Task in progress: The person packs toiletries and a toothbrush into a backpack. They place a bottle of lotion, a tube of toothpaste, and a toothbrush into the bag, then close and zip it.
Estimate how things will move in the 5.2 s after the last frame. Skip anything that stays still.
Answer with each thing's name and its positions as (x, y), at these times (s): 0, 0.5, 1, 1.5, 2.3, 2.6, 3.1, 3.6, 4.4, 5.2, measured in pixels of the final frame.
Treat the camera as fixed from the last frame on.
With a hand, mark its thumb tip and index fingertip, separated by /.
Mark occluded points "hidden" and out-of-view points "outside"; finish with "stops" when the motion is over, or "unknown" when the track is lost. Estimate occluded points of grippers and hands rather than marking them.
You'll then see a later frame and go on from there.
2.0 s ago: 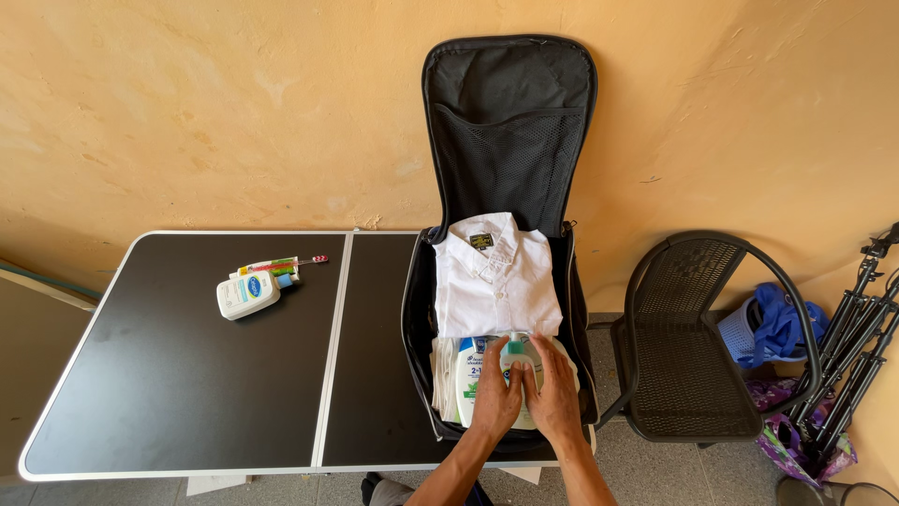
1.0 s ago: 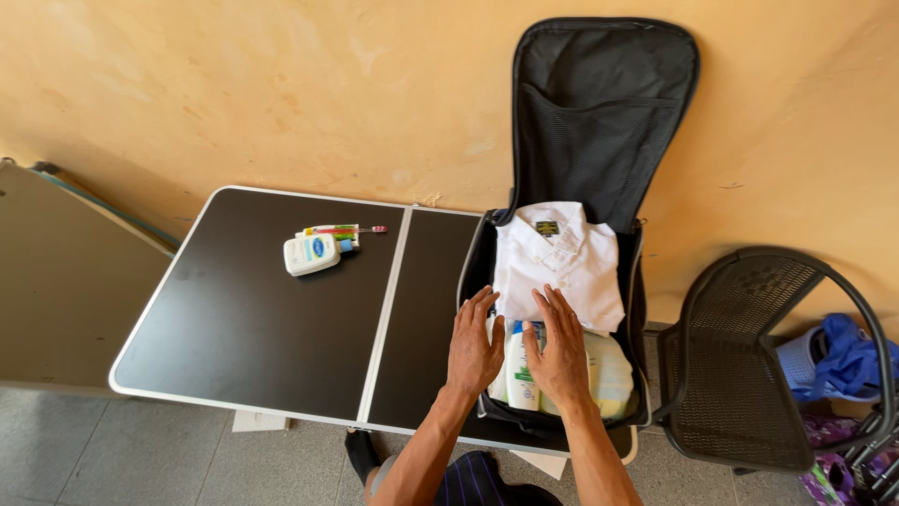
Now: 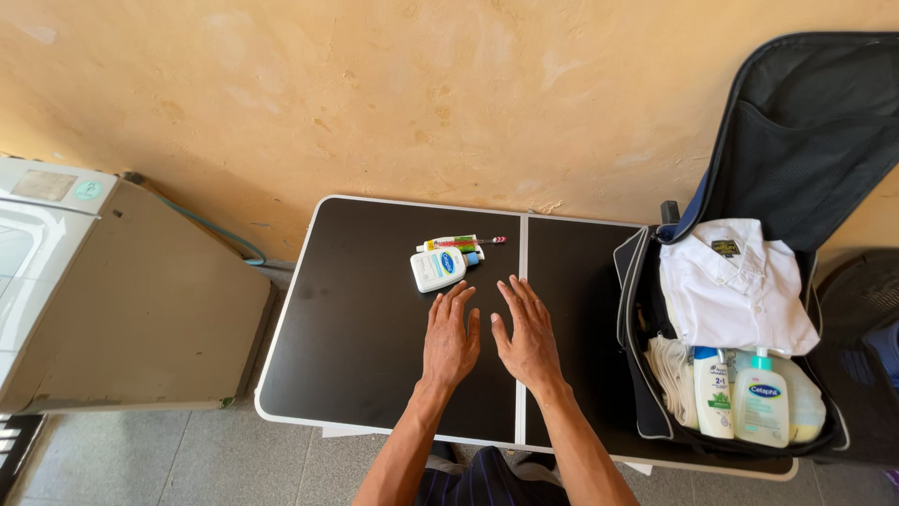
white Cetaphil bottle with blue pump collar: (440, 267) (440, 267) (440, 267) (444, 266) (452, 306) (465, 293) (483, 281) (498, 271) (515, 268) (513, 267)
left hand: (474, 313)/(469, 289) (461, 313)/(459, 289) (453, 309)/(447, 288) (442, 299)/(425, 256) (461, 330)/(441, 301) (461, 295)/(454, 293) (469, 275)/(472, 278) (465, 267)/(486, 271) (480, 256)/(515, 262) (479, 257)/(512, 262)
right hand: (494, 318)/(502, 284) (475, 320)/(487, 287) (459, 326)/(471, 289) (445, 318)/(461, 283) (464, 315)/(473, 305) (479, 301)/(486, 289) (498, 290)/(504, 270) (518, 283)/(519, 259) (549, 271)/(528, 253) (550, 263)/(525, 255)

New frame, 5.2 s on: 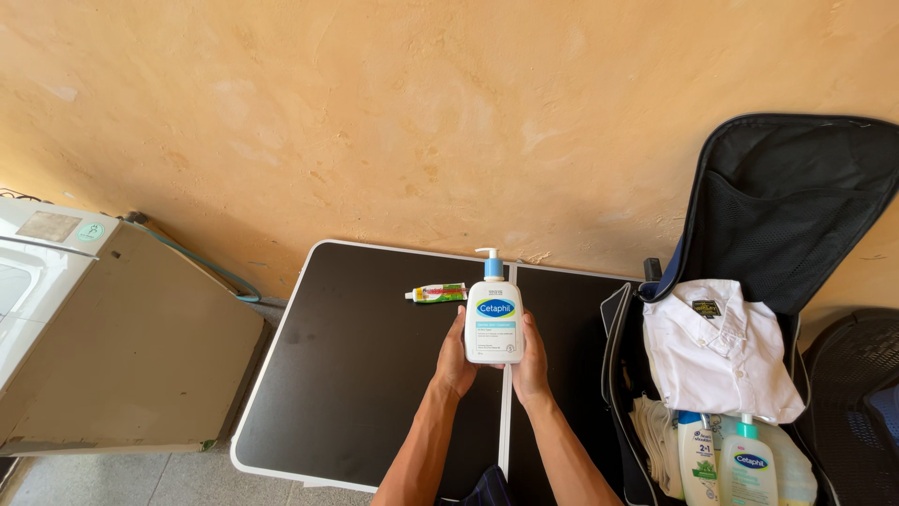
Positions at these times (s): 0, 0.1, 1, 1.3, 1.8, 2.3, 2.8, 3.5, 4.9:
white Cetaphil bottle with blue pump collar: (493, 319) (491, 317) (514, 323) (508, 320) (509, 323) (505, 325) (492, 324) (506, 329) (480, 322)
left hand: (459, 309)/(493, 313) (455, 311)/(487, 311) (515, 344)/(499, 304) (512, 345)/(490, 302) (482, 329)/(483, 300) (472, 328)/(483, 304) (460, 328)/(478, 307) (499, 329)/(489, 315) (448, 321)/(477, 311)
right hand: (530, 315)/(507, 306) (526, 318)/(515, 297) (535, 317)/(503, 308) (532, 315)/(518, 302) (523, 334)/(539, 305) (518, 342)/(530, 308) (500, 352)/(517, 308) (532, 343)/(525, 312) (484, 340)/(512, 307)

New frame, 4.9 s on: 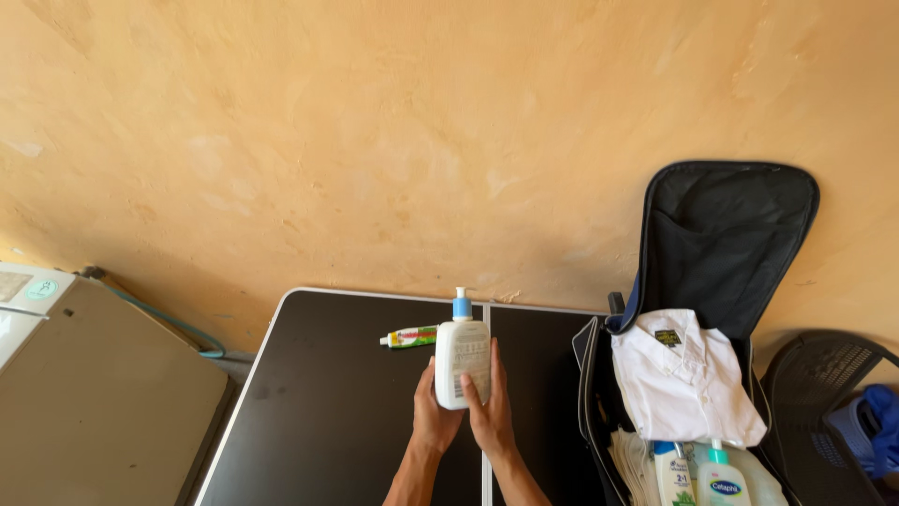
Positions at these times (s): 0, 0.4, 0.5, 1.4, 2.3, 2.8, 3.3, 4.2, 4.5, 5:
white Cetaphil bottle with blue pump collar: (462, 360) (474, 365) (470, 367) (484, 372) (481, 376) (477, 380) (470, 380) (513, 384) (585, 388) (667, 372)
left hand: (431, 361)/(459, 350) (465, 363)/(459, 339) (477, 367)/(466, 345) (467, 356)/(467, 341) (490, 383)/(472, 348) (462, 351)/(468, 361) (462, 351)/(459, 345) (497, 357)/(508, 363) (571, 363)/(577, 369) (646, 357)/(636, 341)
right hand: (466, 379)/(493, 343) (480, 379)/(479, 350) (492, 377)/(487, 345) (506, 372)/(498, 344) (511, 380)/(504, 343) (506, 353)/(482, 351) (498, 357)/(483, 345) (534, 371)/(532, 352) (603, 377)/(597, 356) (685, 364)/(673, 347)

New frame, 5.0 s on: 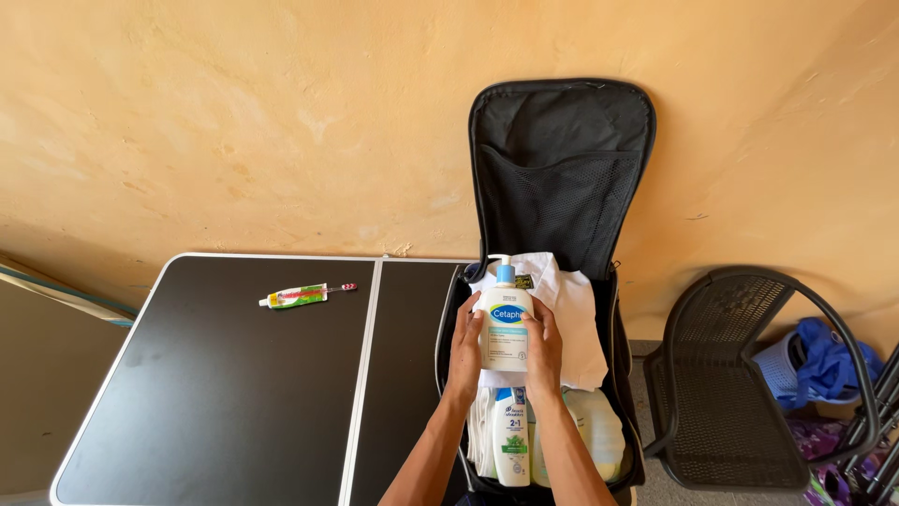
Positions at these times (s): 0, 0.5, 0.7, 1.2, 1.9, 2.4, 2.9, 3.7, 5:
white Cetaphil bottle with blue pump collar: (506, 325) (518, 313) (520, 312) (522, 314) (528, 317) (523, 314) (524, 314) (532, 328) (532, 328)
left hand: (477, 312)/(482, 295) (498, 303)/(497, 290) (499, 304)/(498, 290) (511, 312)/(496, 299) (516, 321)/(500, 306) (511, 317)/(498, 305) (512, 316)/(499, 303) (498, 300)/(487, 273) (271, 332)/(264, 311)
right hand: (526, 316)/(526, 299) (536, 306)/(540, 289) (535, 305)/(540, 287) (537, 309)/(543, 291) (547, 308)/(551, 291) (543, 305)/(548, 289) (541, 305)/(547, 289) (537, 302)/(554, 271) (325, 321)/(337, 288)

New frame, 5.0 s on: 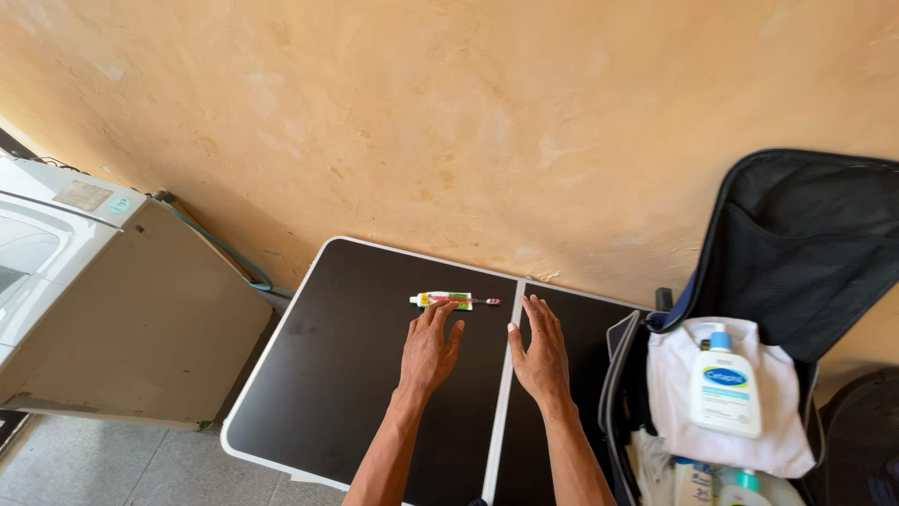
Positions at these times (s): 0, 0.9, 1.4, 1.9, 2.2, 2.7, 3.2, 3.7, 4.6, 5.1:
green and white toothpaste tube: (444, 299) (444, 299) (447, 293) (448, 314) (450, 315) (457, 309) (467, 287) (477, 291) (496, 316) (493, 325)
left hand: (461, 324)/(454, 303) (440, 317)/(435, 292) (438, 309)/(437, 289) (449, 336)/(439, 321) (450, 332)/(440, 320) (451, 318)/(450, 316) (440, 281)/(451, 286) (430, 280)/(450, 278) (449, 302)/(467, 299) (449, 306)/(465, 299)
right hand: (510, 326)/(524, 296) (460, 315)/(469, 297) (466, 301)/(470, 303) (471, 323)/(474, 320) (468, 333)/(471, 330) (464, 299)/(474, 300) (491, 279)/(490, 281) (512, 296)/(506, 295) (538, 322)/(526, 321) (533, 327)/(530, 314)

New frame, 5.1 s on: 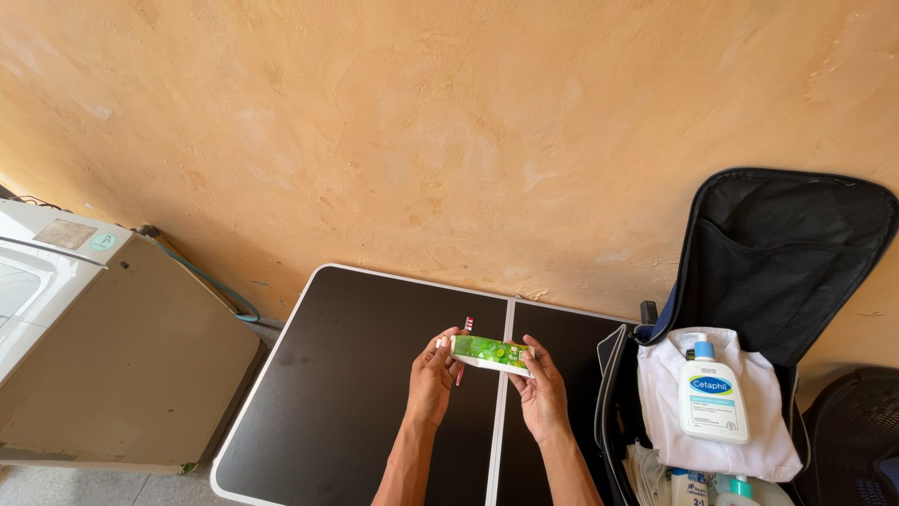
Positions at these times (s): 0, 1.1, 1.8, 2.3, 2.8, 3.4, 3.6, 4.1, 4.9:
green and white toothpaste tube: (489, 354) (486, 343) (493, 350) (514, 370) (479, 332) (472, 346) (464, 347) (467, 334) (464, 330)
left hand: (442, 336)/(458, 328) (432, 334)/(446, 325) (496, 356)/(488, 339) (543, 411)/(537, 385) (441, 310)/(443, 306) (466, 314)/(495, 311) (464, 316)/(490, 310) (438, 310)/(436, 297) (424, 302)/(449, 294)
right hand: (529, 354)/(525, 340) (539, 351)/(518, 338) (515, 350)/(503, 335) (523, 338)/(488, 327) (528, 341)/(513, 327) (442, 385)/(447, 354) (434, 393)/(450, 354) (492, 352)/(488, 342) (503, 345)/(496, 340)

